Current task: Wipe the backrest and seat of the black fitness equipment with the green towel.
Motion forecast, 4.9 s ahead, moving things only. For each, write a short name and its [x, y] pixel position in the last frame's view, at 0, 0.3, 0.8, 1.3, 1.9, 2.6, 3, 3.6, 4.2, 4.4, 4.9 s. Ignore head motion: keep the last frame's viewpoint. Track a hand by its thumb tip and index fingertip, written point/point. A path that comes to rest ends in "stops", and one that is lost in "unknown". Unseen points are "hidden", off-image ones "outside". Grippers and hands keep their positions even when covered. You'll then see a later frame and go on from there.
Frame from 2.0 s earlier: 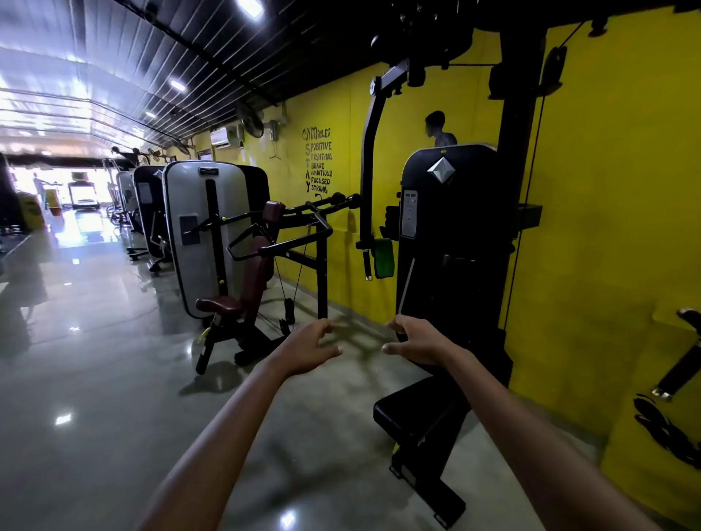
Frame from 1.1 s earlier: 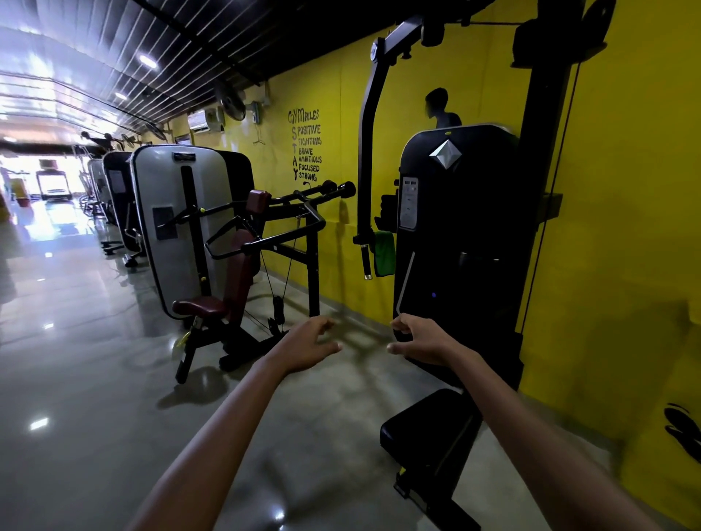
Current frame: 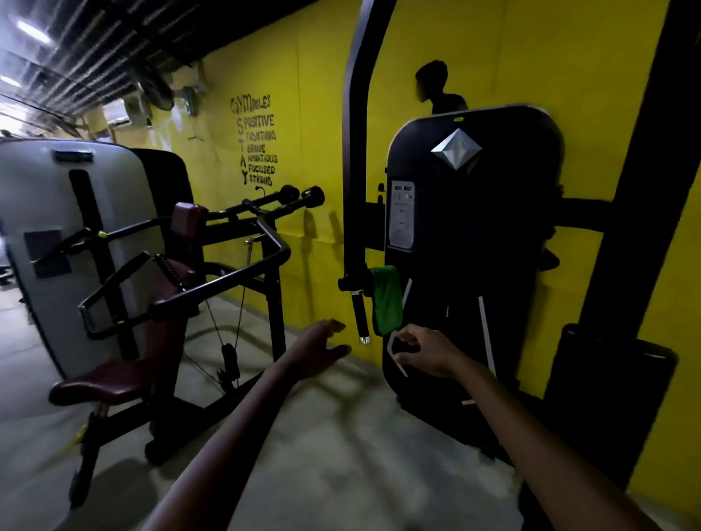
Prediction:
green and black towel: [386, 299] [386, 299] [386, 302] [386, 305] [389, 304] [476, 436] [592, 491] [604, 506] [621, 494] [621, 482] [613, 467]
left hand: [346, 347]/[342, 324] [349, 317]/[346, 300] [344, 282]/[341, 272] [343, 282]/[340, 272] [343, 283]/[341, 271] [426, 350]/[432, 333] [525, 407]/[524, 397] [564, 400]/[566, 393] [558, 401]/[578, 411] [598, 438]/[606, 419] [590, 433]/[588, 411]
right hand: [396, 357]/[399, 333] [391, 315]/[393, 300] [371, 279]/[375, 278] [367, 275]/[371, 276] [387, 261]/[397, 261] [470, 359]/[482, 362] [574, 392]/[586, 394] [628, 435]/[650, 436] [664, 424]/[646, 403] [645, 415]/[646, 378] [674, 401]/[693, 423]

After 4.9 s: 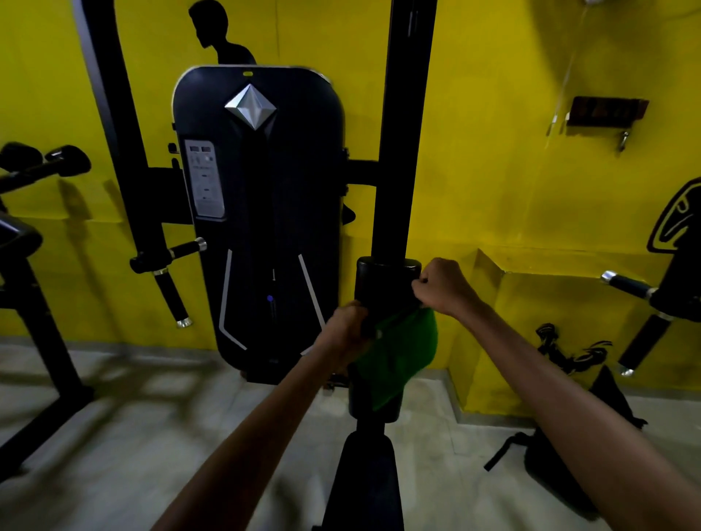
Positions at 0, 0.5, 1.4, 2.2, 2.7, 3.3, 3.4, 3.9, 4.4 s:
green and black towel: [396, 350] [389, 340] [366, 319] [388, 300] [409, 276] [422, 254] [416, 257] [411, 248] [397, 246]
left hand: [377, 329]/[375, 315] [362, 331]/[368, 315] [340, 308]/[322, 288] [366, 312]/[359, 293] [392, 298]/[376, 285] [369, 284]/[360, 253] [369, 283]/[360, 251] [382, 289]/[357, 251] [398, 299]/[355, 272]
right hand: [418, 290]/[427, 299] [397, 293]/[394, 272] [384, 314]/[386, 280] [409, 298]/[398, 285] [401, 284]/[428, 286] [408, 254]/[396, 236] [399, 255]/[389, 240] [400, 252]/[382, 242] [394, 253]/[366, 245]

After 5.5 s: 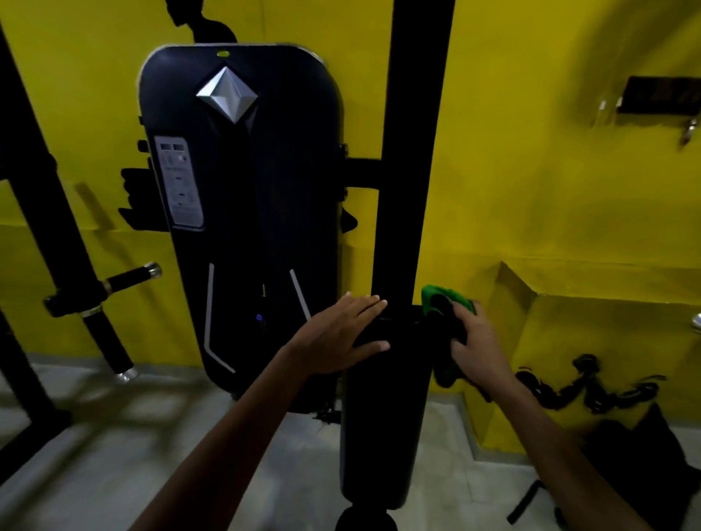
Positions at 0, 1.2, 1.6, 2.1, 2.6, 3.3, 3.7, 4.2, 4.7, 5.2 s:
green and black towel: [446, 328] [366, 350] [374, 340] [371, 356] [393, 393] [376, 427] [377, 433] [390, 423] [389, 423] [384, 443]
left hand: [387, 343]/[385, 295] [399, 310]/[428, 303] [404, 312]/[435, 306] [401, 322]/[435, 311] [401, 323]/[436, 311] [384, 342]/[424, 336] [382, 348]/[421, 338] [378, 356]/[421, 339] [378, 370]/[420, 351] [377, 379]/[417, 361]
right hand: [453, 334]/[438, 299] [351, 373]/[388, 328] [353, 338]/[396, 328] [357, 337]/[413, 354] [402, 369]/[430, 384] [387, 405]/[404, 418] [383, 414]/[400, 427] [394, 401]/[414, 413] [379, 405]/[409, 423] [383, 423]/[409, 443]

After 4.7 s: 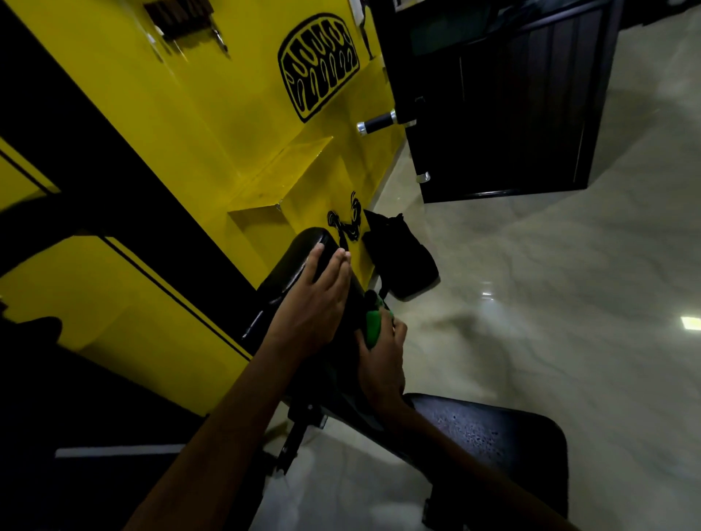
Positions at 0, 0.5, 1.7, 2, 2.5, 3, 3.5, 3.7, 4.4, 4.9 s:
green and black towel: [375, 328] [383, 345] [389, 374] [393, 373] [394, 350] [405, 366] [394, 389] [397, 403] [401, 402] [408, 393]
left hand: [348, 298]/[349, 250] [352, 305]/[350, 263] [372, 323]/[366, 297] [374, 325]/[369, 296] [382, 333]/[385, 300] [383, 343]/[389, 311] [378, 350]/[383, 319] [372, 355]/[375, 324] [376, 351]/[379, 327] [376, 356]/[380, 331]
right hand: [358, 330]/[378, 313] [369, 338]/[388, 323] [378, 362]/[396, 347] [380, 356]/[397, 342] [386, 350]/[396, 331] [394, 363]/[405, 351] [380, 380]/[396, 359] [392, 384]/[408, 373] [397, 382]/[406, 375] [403, 375]/[407, 372]

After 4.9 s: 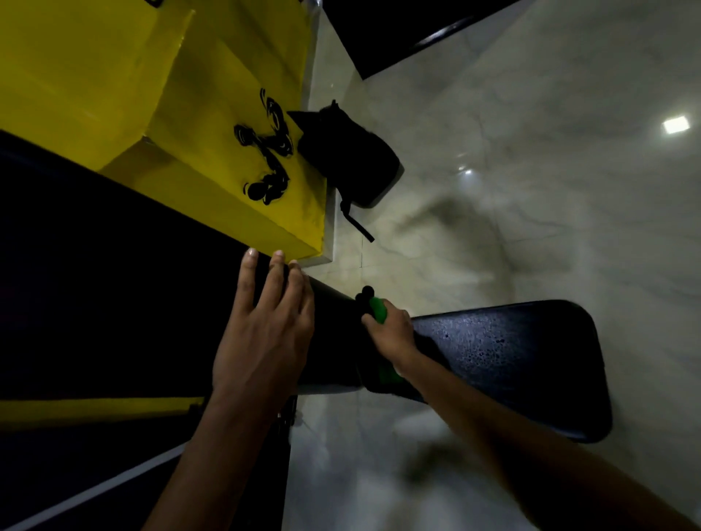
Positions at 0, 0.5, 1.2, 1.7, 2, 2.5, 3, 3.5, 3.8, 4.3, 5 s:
green and black towel: [377, 334] [337, 279] [168, 173] [234, 213] [142, 156] [161, 170] [218, 201] [279, 232] [270, 232] [326, 260] [366, 286]
left hand: [290, 321]/[286, 278] [211, 323]/[190, 260] [15, 190]/outside [38, 200]/outside [39, 204]/outside [33, 196]/outside [71, 222]/outside [134, 237]/outside [197, 265]/[98, 252] [262, 289]/[192, 280] [306, 310]/[252, 304]
right hand: [361, 314]/[368, 306] [304, 258]/[307, 230] [119, 167]/[111, 140] [180, 200]/[167, 191] [75, 155]/[78, 147] [130, 180]/[108, 174] [177, 200]/[150, 198] [247, 237]/[217, 224] [238, 233]/[220, 233] [289, 259]/[280, 260] [334, 284]/[335, 283]

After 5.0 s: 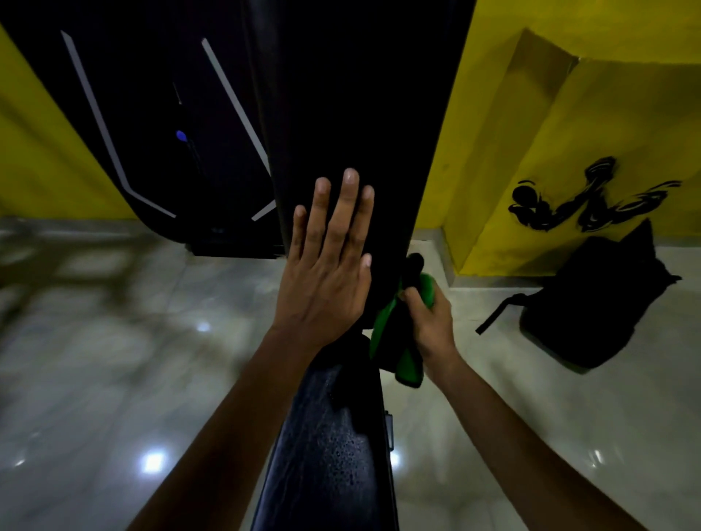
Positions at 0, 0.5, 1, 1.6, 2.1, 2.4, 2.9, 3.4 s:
green and black towel: [403, 321] [389, 340] [395, 341] [525, 61] [526, 22] [445, 46] outside outside
left hand: [365, 252]/[358, 187] [353, 267]/[359, 210] [339, 276]/[351, 212] [348, 80]/outside outside outside outside outside
right hand: [404, 284]/[403, 284] [397, 314]/[396, 314] [398, 314]/[398, 308] outside outside outside outside outside

